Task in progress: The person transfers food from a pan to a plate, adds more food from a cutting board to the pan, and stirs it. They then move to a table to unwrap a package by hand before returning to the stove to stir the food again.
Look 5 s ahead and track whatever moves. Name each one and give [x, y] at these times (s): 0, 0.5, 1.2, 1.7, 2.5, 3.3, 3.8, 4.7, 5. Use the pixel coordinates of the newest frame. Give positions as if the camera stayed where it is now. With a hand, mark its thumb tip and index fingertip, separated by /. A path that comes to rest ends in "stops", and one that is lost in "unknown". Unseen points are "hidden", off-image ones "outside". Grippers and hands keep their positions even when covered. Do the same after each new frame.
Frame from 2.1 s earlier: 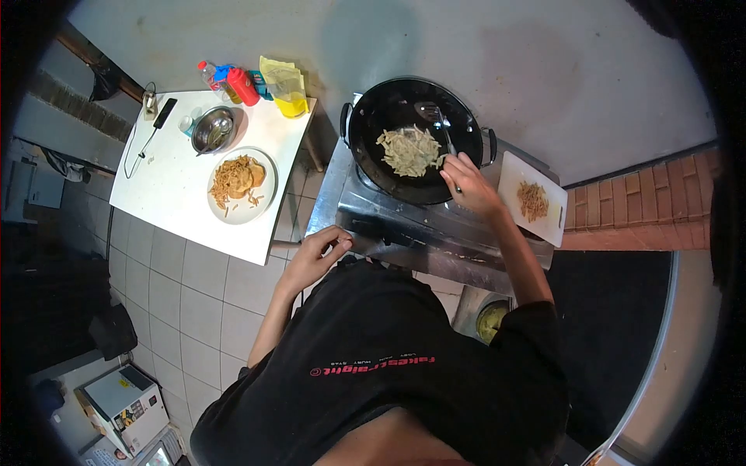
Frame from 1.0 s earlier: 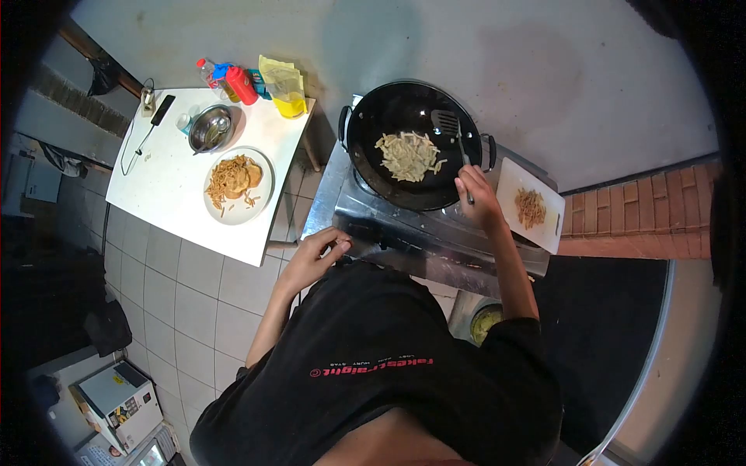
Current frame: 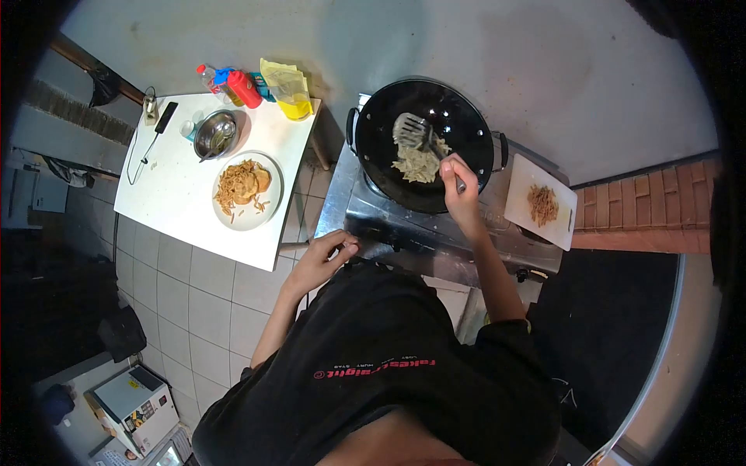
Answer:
slotted metal spatula: [429, 146] [466, 143] [464, 146] [471, 146] [471, 152] [468, 169] [488, 164] [473, 162] [479, 157]
left hand: [357, 248]/[354, 246] [345, 246]/[344, 246] [342, 250]/[340, 248] [340, 252]/[340, 251] [346, 250]/[346, 250] [349, 246]/[348, 246] [346, 247]/[346, 246] [344, 255]/[343, 255] [346, 257]/[345, 256]
right hand: [446, 164]/[447, 176] [469, 194]/[473, 192] [467, 199]/[469, 198] [487, 176]/[488, 185] [477, 219]/[475, 214] [476, 234]/[475, 229] [476, 202]/[478, 201] [471, 180]/[474, 186] [474, 162]/[479, 168]

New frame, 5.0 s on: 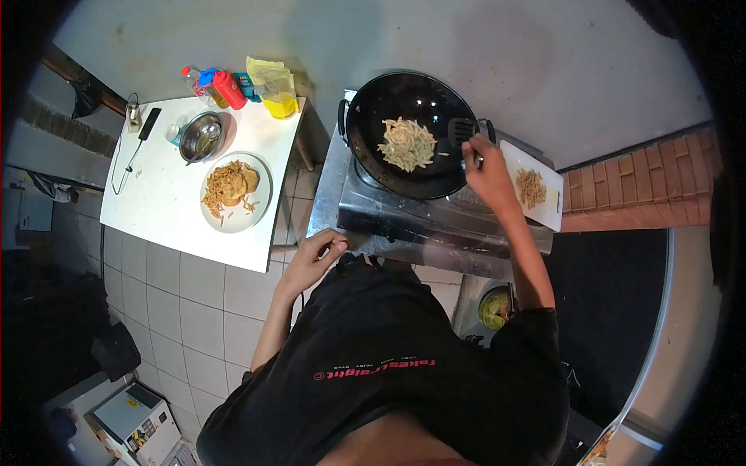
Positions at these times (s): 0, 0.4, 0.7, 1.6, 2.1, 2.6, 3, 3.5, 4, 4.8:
slotted metal spatula: [469, 142] [425, 123] [435, 139] [432, 150] stops
left hand: [346, 246]/[345, 246] [361, 251]/[358, 252] [368, 253]/[366, 253] [429, 320]/[456, 322] outside/[467, 459] [493, 423]/[489, 421] [494, 446]/[490, 444] [504, 453]/[501, 452] [493, 459]/[493, 456] [492, 456]/[492, 453]
right hand: [467, 144]/[471, 150] [450, 115]/[450, 129] [470, 125]/[466, 135] [407, 372]/[422, 355] [464, 458]/[465, 437] outside/[516, 465] [540, 455]/[538, 451] outside [557, 431]/[567, 427] [553, 433]/[562, 428]

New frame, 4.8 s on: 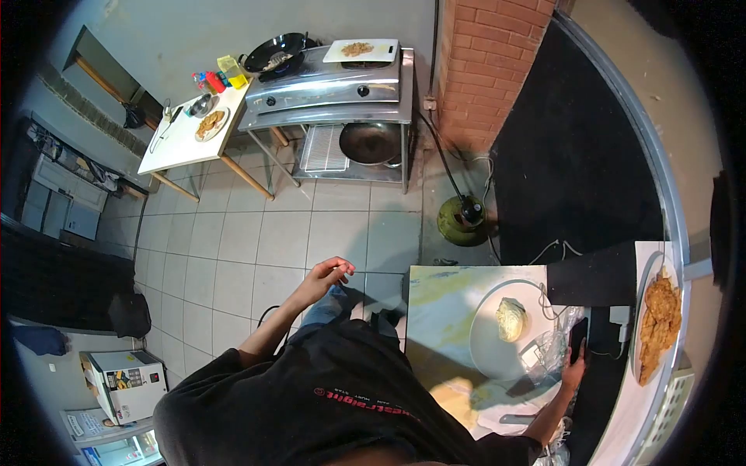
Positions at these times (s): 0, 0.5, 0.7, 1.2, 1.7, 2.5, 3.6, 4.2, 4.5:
left hand: [346, 267]/[353, 272] [351, 261]/[360, 270] [338, 244]/[361, 260] [254, 236]/[284, 214] [255, 207]/[284, 215] [222, 225]/[256, 218] [192, 200]/[212, 207] [220, 245]/[233, 245] [235, 158]/[241, 161]
right hand: [569, 348]/[585, 336] [574, 353]/[584, 345] [474, 335]/[493, 309] [320, 230]/[325, 218] [234, 231]/[238, 205] [258, 232]/[275, 214] [234, 216]/[241, 195] [242, 139]/[244, 135] [253, 100]/[255, 98]

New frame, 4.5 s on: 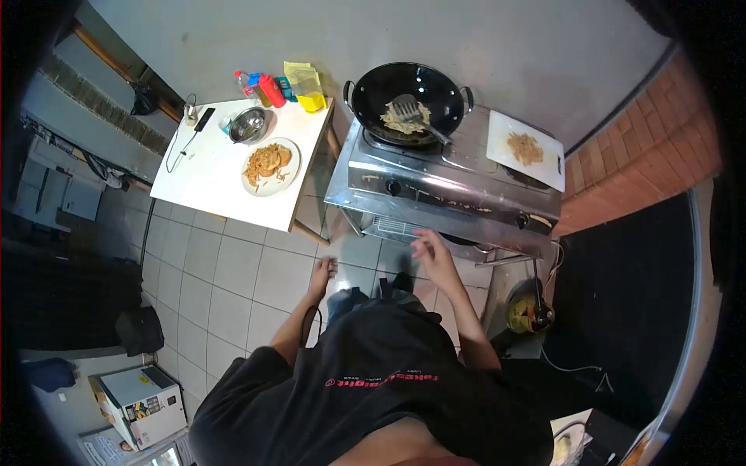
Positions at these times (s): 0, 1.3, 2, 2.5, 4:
slotted metal spatula: [422, 121] [421, 121] [417, 99] [418, 92] [416, 117]
pile of pale food strips: [404, 116] [404, 116] [404, 110] [402, 104] [402, 96]
left hand: [327, 258]/[334, 261] [342, 139]/[338, 144] stops
right hand: [418, 244]/[415, 234] [440, 131]/[445, 122] [423, 76]/[425, 73] [417, 62]/[426, 69] [417, 75]/[425, 86]

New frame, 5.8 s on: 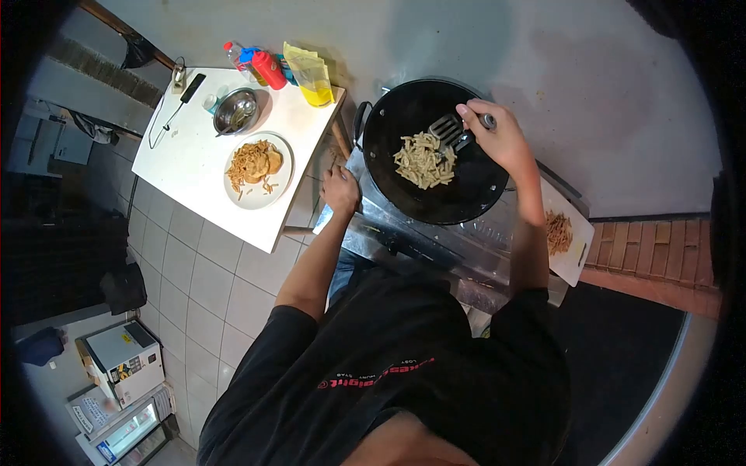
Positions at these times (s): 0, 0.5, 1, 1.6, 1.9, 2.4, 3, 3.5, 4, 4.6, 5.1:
slotted metal spatula: [460, 130] [456, 153] [446, 142] [473, 147] [486, 143] [484, 142] [463, 161] [448, 182] [447, 190] stops
left hand: [344, 169]/[340, 170] [344, 168]/[340, 170] [343, 169]/[339, 170] [344, 168]/[340, 170] [344, 168]/[340, 170] [344, 169]/[340, 171] [344, 169]/[341, 170] [346, 169]/[342, 171] [327, 221]/[330, 216] [351, 423]/[357, 420] outside
right hand: [461, 105]/[474, 123] [463, 141]/[469, 146] [451, 126]/[457, 134] [489, 126]/[491, 142] [501, 118]/[501, 135] [498, 114]/[500, 132] [494, 154]/[485, 169] [471, 208]/[476, 206] [436, 287]/[464, 275] [375, 439]/[390, 444] outside

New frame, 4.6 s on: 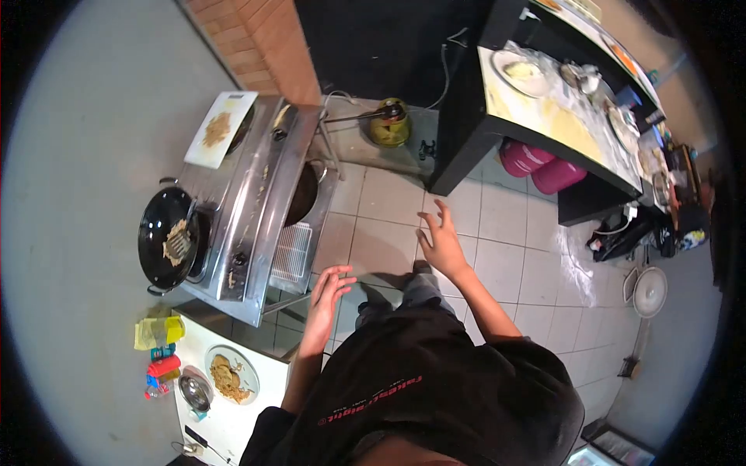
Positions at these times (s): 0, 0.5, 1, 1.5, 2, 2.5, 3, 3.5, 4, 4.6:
white food block in clear plastic wrapper: [542, 75] [542, 75] [542, 75] [529, 70] [539, 77] [568, 69] [564, 57] [564, 58] [570, 60] [570, 64]
left hand: [333, 273]/[347, 266] [522, 207]/[522, 209] [552, 122]/[545, 121] [540, 70]/[523, 62] [544, 70]/[540, 68] [565, 58]/[559, 55] [569, 65]/[561, 44] [565, 61]/[561, 49] [571, 61]/[567, 50] [564, 54]/[566, 56]
right hand: [416, 234]/[417, 214] [566, 235]/[564, 229] [583, 180]/[579, 179] [588, 128]/[585, 127] [588, 104]/[585, 102] [580, 66]/[578, 57] [585, 68]/[583, 60] [579, 62]/[575, 52] [578, 63]/[577, 53] [578, 65]/[577, 58]

